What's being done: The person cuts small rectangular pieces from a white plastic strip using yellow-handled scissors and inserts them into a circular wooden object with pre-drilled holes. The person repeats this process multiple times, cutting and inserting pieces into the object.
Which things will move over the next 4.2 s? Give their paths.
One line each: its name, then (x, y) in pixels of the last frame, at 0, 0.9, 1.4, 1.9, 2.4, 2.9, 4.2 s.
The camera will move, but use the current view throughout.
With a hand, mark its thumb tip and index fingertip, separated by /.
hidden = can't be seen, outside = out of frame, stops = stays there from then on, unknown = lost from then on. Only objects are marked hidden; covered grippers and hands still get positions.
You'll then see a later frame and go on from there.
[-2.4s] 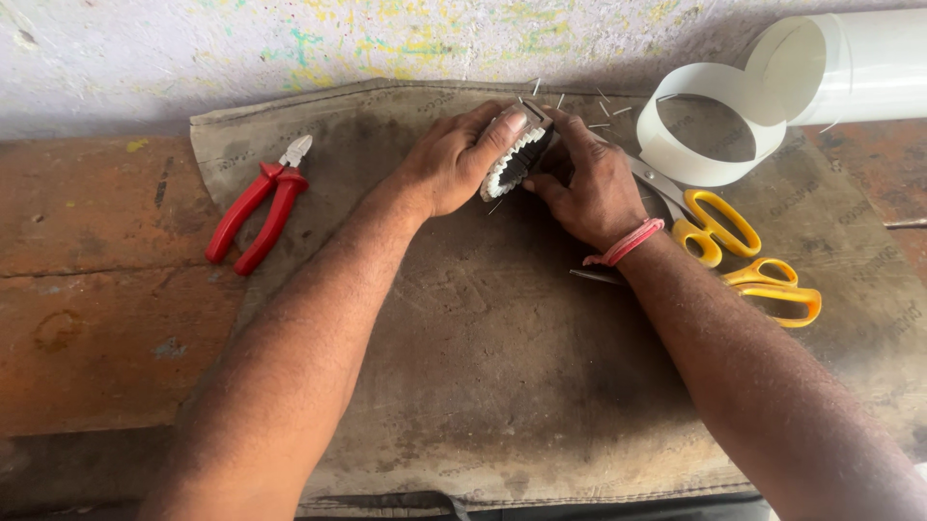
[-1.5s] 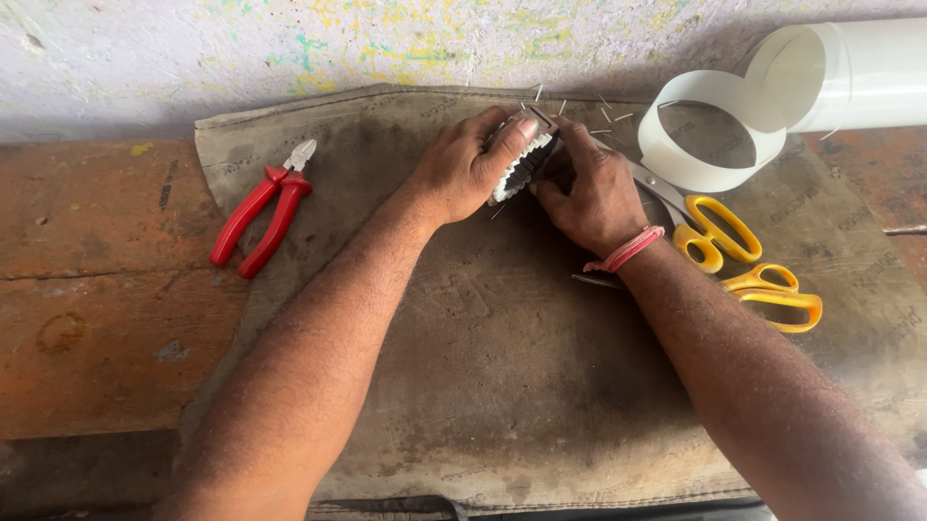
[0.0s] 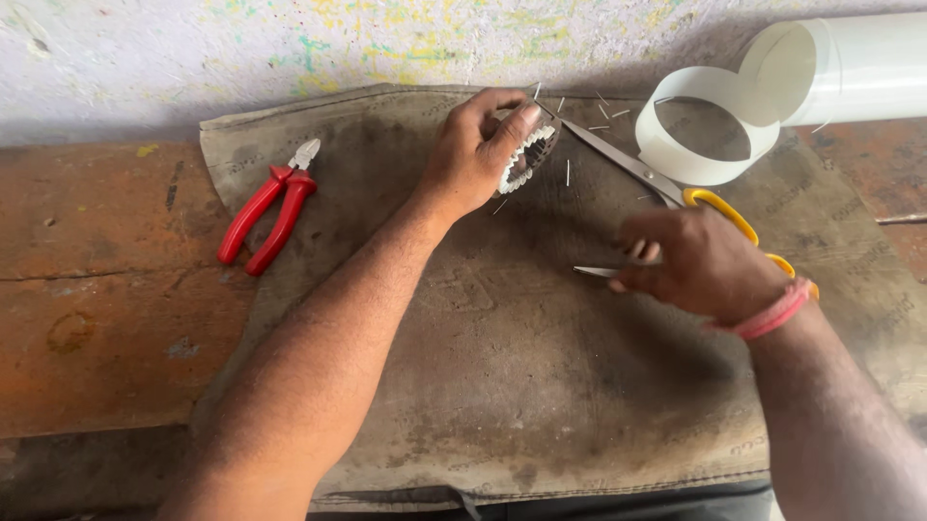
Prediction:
round slotted stator ring with white inserts: (524, 153) (533, 149) (539, 150) (531, 147) (533, 151) (535, 149) (544, 178)
smaller yellow-handled scissors: (616, 274) (666, 241) (657, 248) (681, 242) stops
left hand: (533, 113)/(526, 102) (532, 109)/(515, 146) (539, 110)/(527, 145) (544, 111)/(530, 85) (509, 151)/(553, 105) (559, 160)/(555, 131) (561, 138)/(573, 107)
right hand: (619, 271)/(626, 246) (556, 199)/(555, 181) (547, 196)/(544, 189) (573, 193)/(581, 185) (584, 190)/(592, 181) (579, 190)/(588, 180) (556, 215)/(559, 209)

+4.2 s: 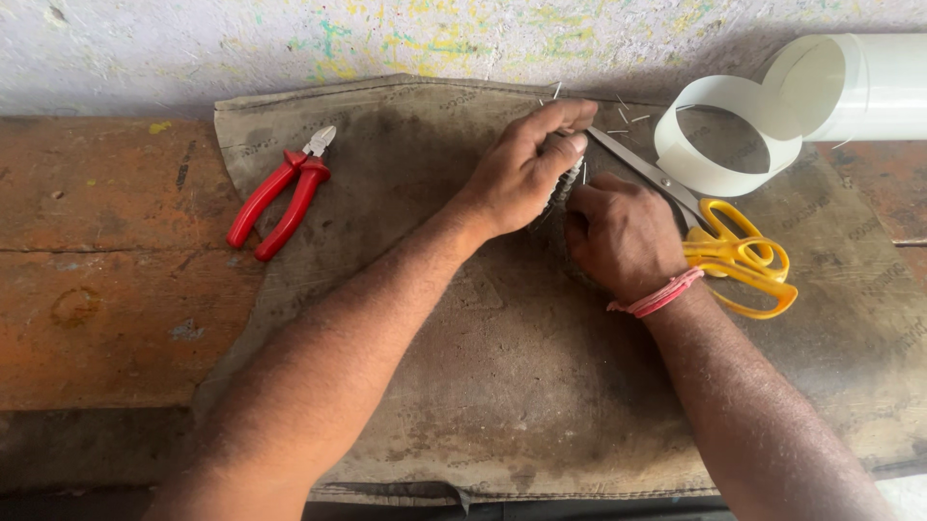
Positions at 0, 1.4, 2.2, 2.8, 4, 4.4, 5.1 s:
round slotted stator ring with white inserts: (561, 179) (540, 158) (532, 150) (519, 165) (515, 161) (515, 167) hidden
curled white plastic strip: (726, 137) (726, 137) (726, 137) (726, 137) (674, 68) (612, 75) (607, 109)
smaller yellow-handled scissors: (697, 256) (724, 268) (730, 267) (737, 261) (796, 307) stops
left hand: (581, 140)/(594, 108) (553, 142)/(500, 150) (528, 149)/(532, 81) (529, 121)/(535, 83) (521, 129)/(527, 115) (525, 133)/(516, 88) (589, 139)/(605, 104)
right hand: (571, 218)/(574, 212) (608, 207)/(614, 202) (615, 199)/(627, 196) (628, 196)/(630, 191) (648, 111)/(665, 112) (660, 113)/(659, 108) (743, 122)/(748, 109)

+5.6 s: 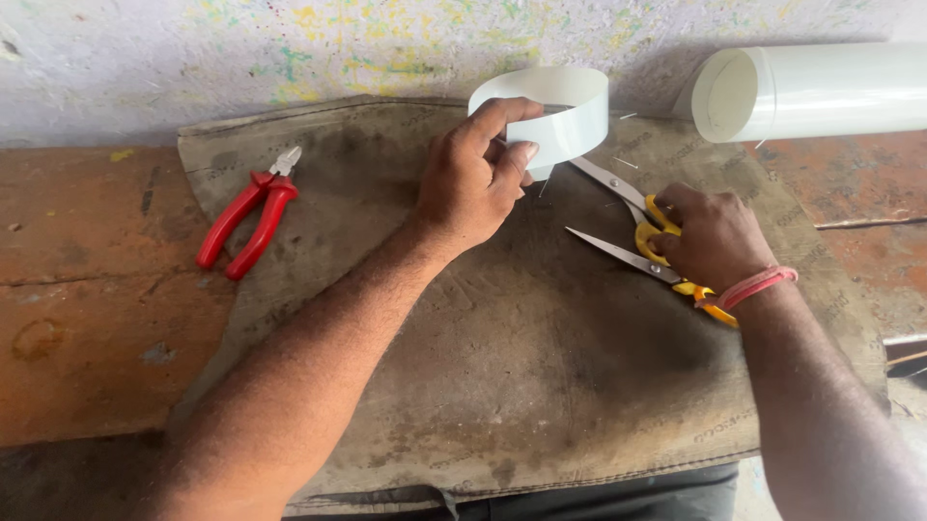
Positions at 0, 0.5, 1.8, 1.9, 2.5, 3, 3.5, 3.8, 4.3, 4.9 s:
curled white plastic strip: (547, 119) (553, 74) (606, 47) (607, 48) (617, 48) (616, 48) (613, 46) (607, 46) (605, 55) (609, 58)
large yellow-handled scissors: (642, 205) (711, 204) (607, 211) (606, 212) (608, 210) (608, 209) (607, 209) (607, 209) (601, 217) (601, 219)
left hand: (530, 148)/(536, 113) (508, 89)/(503, 54) (559, 60)/(558, 36) (566, 60)/(562, 35) (570, 62)/(569, 35) (570, 63)/(568, 39) (570, 62)/(568, 38) (569, 64)/(567, 40) (557, 64)/(552, 63) (556, 63)/(552, 64)
right hand: (652, 238)/(663, 204) (712, 243)/(704, 181) (622, 282)/(604, 213) (619, 284)/(603, 213) (617, 279)/(604, 210) (619, 279)/(605, 210) (620, 281)/(606, 213) (616, 280)/(606, 213) (619, 284)/(601, 226) (615, 291)/(603, 239)

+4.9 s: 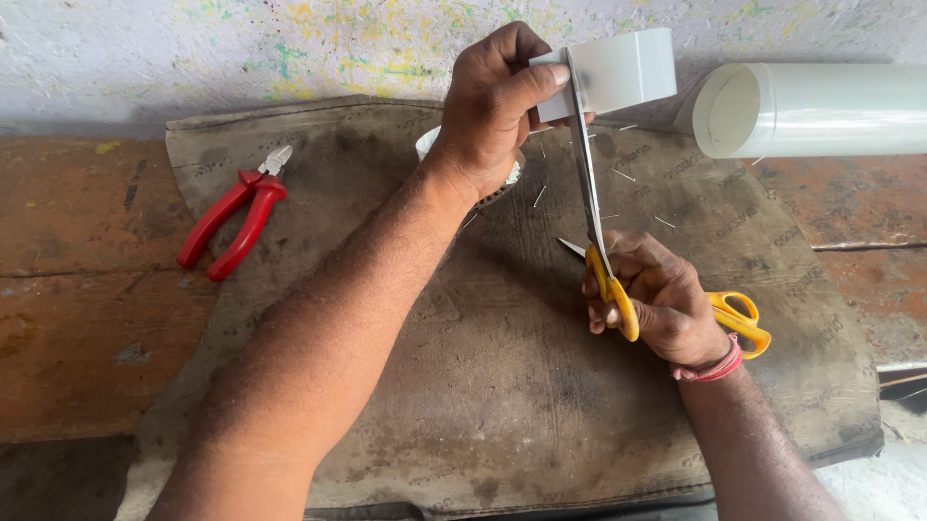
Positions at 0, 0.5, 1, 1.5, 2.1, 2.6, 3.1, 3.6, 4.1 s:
curled white plastic strip: (610, 74) (617, 141) (546, 41) (608, 70) (604, 71) (605, 72) (606, 76) (601, 76) (596, 76)
large yellow-handled scissors: (595, 236) (676, 198) (613, 244) (610, 237) (607, 240) (605, 236) (606, 238) stops
left hand: (556, 76)/(552, 76) (593, 150)/(588, 150) (511, 51)/outside (567, 86)/(563, 55) (564, 84)/(559, 57) (563, 86)/(559, 58) (565, 87)/(560, 59) (567, 86)/(562, 60) (554, 80)/(549, 85)
right hand: (607, 310)/(597, 255) (678, 272)/(665, 203) (679, 313)/(609, 250) (641, 314)/(608, 238) (621, 307)/(603, 236) (621, 306)/(603, 235) (621, 306)/(603, 238) stops

